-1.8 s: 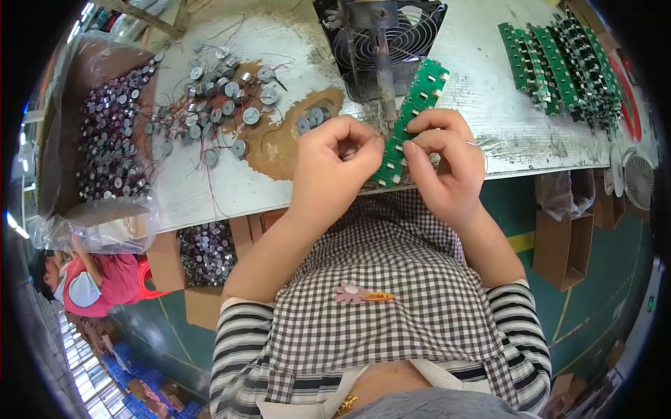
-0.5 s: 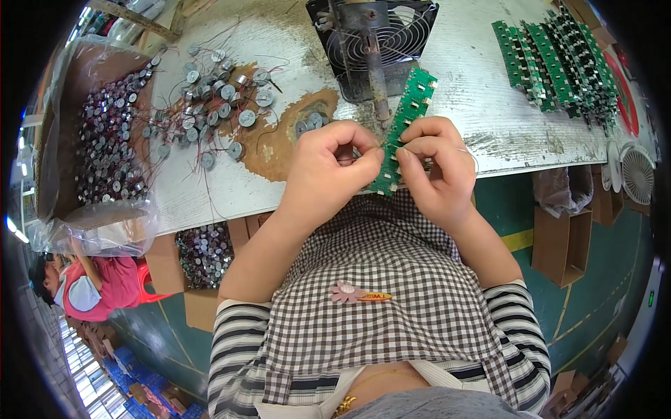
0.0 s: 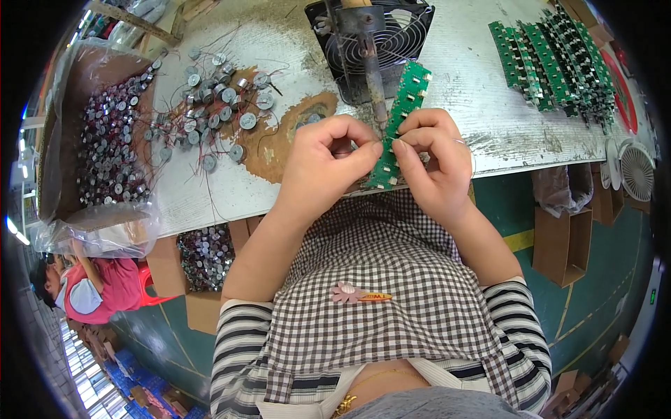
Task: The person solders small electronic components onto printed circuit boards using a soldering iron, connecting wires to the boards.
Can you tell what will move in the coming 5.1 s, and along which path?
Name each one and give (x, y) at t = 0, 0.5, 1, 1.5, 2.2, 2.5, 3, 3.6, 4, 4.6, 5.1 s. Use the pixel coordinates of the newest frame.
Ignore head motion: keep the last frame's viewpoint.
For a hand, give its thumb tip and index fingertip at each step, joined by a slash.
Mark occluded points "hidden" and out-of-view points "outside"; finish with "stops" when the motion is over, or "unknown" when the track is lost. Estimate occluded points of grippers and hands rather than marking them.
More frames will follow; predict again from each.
green circuit board strip: (399, 125) (398, 134) (396, 144) (396, 146) (390, 144) (390, 148) (389, 146) (391, 142) stops
small silver motor with wires: (247, 122) (247, 122) (247, 122) (247, 122) (327, 204) hidden hidden hidden hidden (310, 136) hidden
left hand: (377, 148)/(371, 148) (377, 155)/(371, 156) (210, 88)/(206, 82) (238, 93)/(232, 91) (349, 156)/(349, 154) (361, 152)/(355, 145) (344, 138)/(341, 138) (366, 138)/(361, 142) (365, 135)/(361, 139) (369, 141)/(363, 145) (372, 137)/(367, 140)
right hand: (398, 144)/(405, 142) (400, 151)/(408, 148) (422, 140)/(424, 144) (418, 140)/(422, 144) (399, 156)/(402, 153) (402, 159)/(408, 155) (399, 156)/(407, 154) (403, 154)/(408, 152) (397, 150)/(405, 147) (401, 153)/(408, 150) (401, 146)/(407, 141)

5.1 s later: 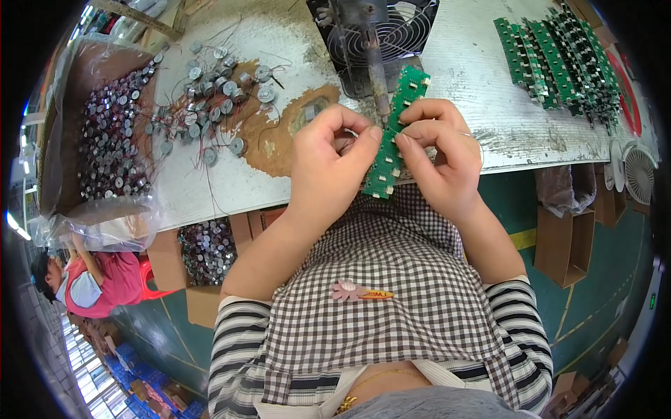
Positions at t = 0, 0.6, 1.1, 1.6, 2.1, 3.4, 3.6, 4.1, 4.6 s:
green circuit board strip: (395, 132) (397, 152) stops
left hand: (375, 131)/(370, 134) (332, 115)/(319, 87) (232, 133)/(229, 128) (240, 94)/(238, 97) (194, 89)/(165, 75) (372, 143)/(364, 144) (376, 141)/(369, 142) (378, 145)/(372, 143) (377, 135)/(369, 138)
right hand: (404, 140)/(411, 136) (434, 135)/(435, 136) (425, 137)/(425, 137) (423, 137)/(424, 136) (429, 139)/(426, 143) (406, 151)/(414, 149) stops

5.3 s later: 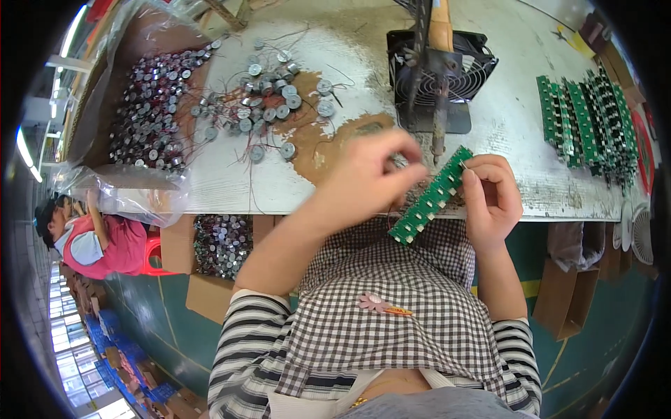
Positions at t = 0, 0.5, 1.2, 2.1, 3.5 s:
left hand: (413, 162)/(409, 151) (300, 34)/(290, 32) (398, 177)/(396, 179) (424, 172)/(419, 173) (422, 171)/(418, 172)
right hand: (467, 174)/(470, 174) (459, 171)/(462, 172) (449, 185)/(454, 185) stops

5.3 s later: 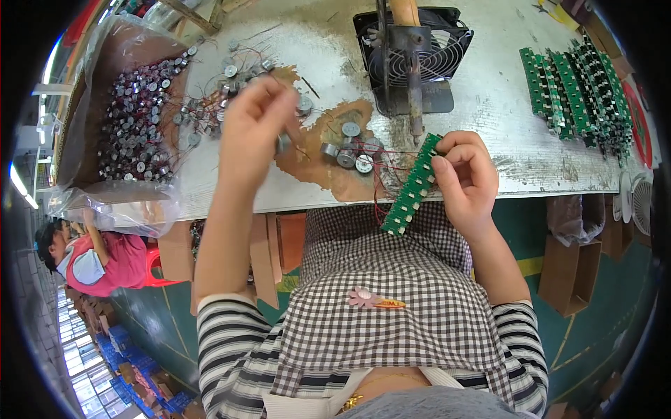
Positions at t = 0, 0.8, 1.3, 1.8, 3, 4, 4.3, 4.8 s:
green circuit board strip: (413, 184) (398, 191) (396, 193) (397, 194) (393, 198) (340, 220) (325, 203) (322, 190)
left hand: (292, 97)/(294, 101) (393, 163)/(391, 162) (397, 161)/(393, 158) (401, 160)/(397, 157) (391, 157)/(384, 146) (316, 180)/(334, 191) (302, 184)/(330, 175) (297, 164)/(315, 159)
right hand: (437, 161)/(446, 162) (425, 181)/(436, 177) (424, 176)/(431, 174) (422, 169)/(429, 169) (421, 170)/(429, 167) (354, 220)/(355, 214) (336, 213)/(341, 207) (338, 194)/(342, 184)

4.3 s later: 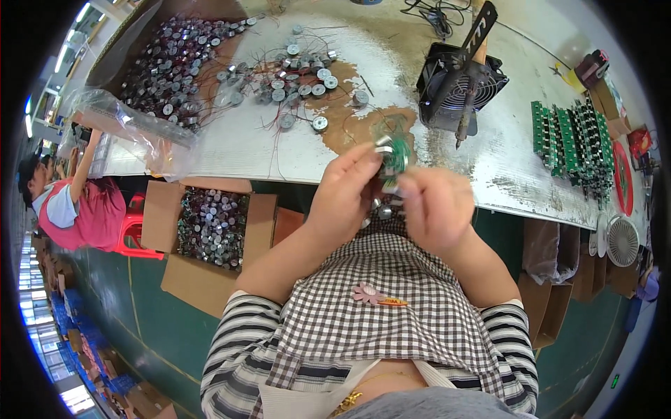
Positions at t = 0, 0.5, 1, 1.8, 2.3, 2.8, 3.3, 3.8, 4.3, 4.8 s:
green circuit board strip: (390, 168) (387, 158) (388, 152) (389, 154) (252, 211) hidden hidden hidden hidden hidden
green circuit board strip: hidden hidden hidden hidden hidden hidden hidden (472, 173) (454, 177) (443, 167)
left hand: (371, 149)/(392, 150) (376, 130)/(386, 133) (367, 153)/(381, 144) (380, 152)/(390, 161) (244, 228)/(244, 222) (218, 191)/(206, 188) (413, 196)/(425, 184) (476, 192)/(474, 193) (446, 199)/(445, 203) (442, 210)/(439, 201)
right hand: (403, 175)/(409, 170) (402, 163)/(404, 158) (392, 162)/(402, 168) (399, 183)/(405, 178) (397, 199)/(398, 189) (526, 168)/(533, 163) (559, 157)/(565, 158) (483, 217)/(488, 214) (456, 217)/(457, 212) (440, 212)/(441, 202)

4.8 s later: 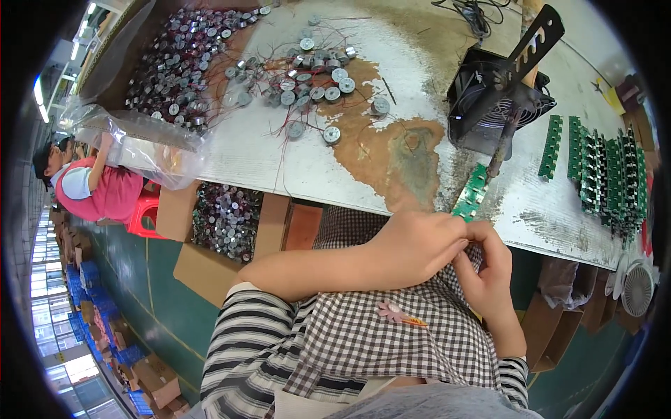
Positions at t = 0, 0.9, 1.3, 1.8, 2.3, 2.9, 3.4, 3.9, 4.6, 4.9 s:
green circuit board strip: (470, 199) (514, 197) (514, 180) (523, 171) (521, 177) (519, 175) (515, 194) (504, 188) stops
small silver motor with wires: hidden (402, 253) (420, 234) (427, 232) (430, 234) (431, 198) (431, 167) (443, 145) stops
left hand: (460, 250)/(459, 239) (440, 202)/(442, 200) (460, 200)/(454, 203) (469, 188)/(467, 189) (471, 194)/(468, 193) (467, 187)/(462, 188) (435, 148)/(449, 130) (378, 107)/(379, 101) (375, 108)/(379, 96) (392, 153)/(382, 157)
right hand: (458, 248)/(462, 238) (490, 230)/(496, 231) (485, 222)/(495, 224) (488, 211)/(499, 215) (488, 216)/(498, 219) (483, 214)/(494, 215) (516, 213)/(515, 216) (501, 206)/(502, 211) (502, 209)/(502, 214) (494, 205)/(495, 207)

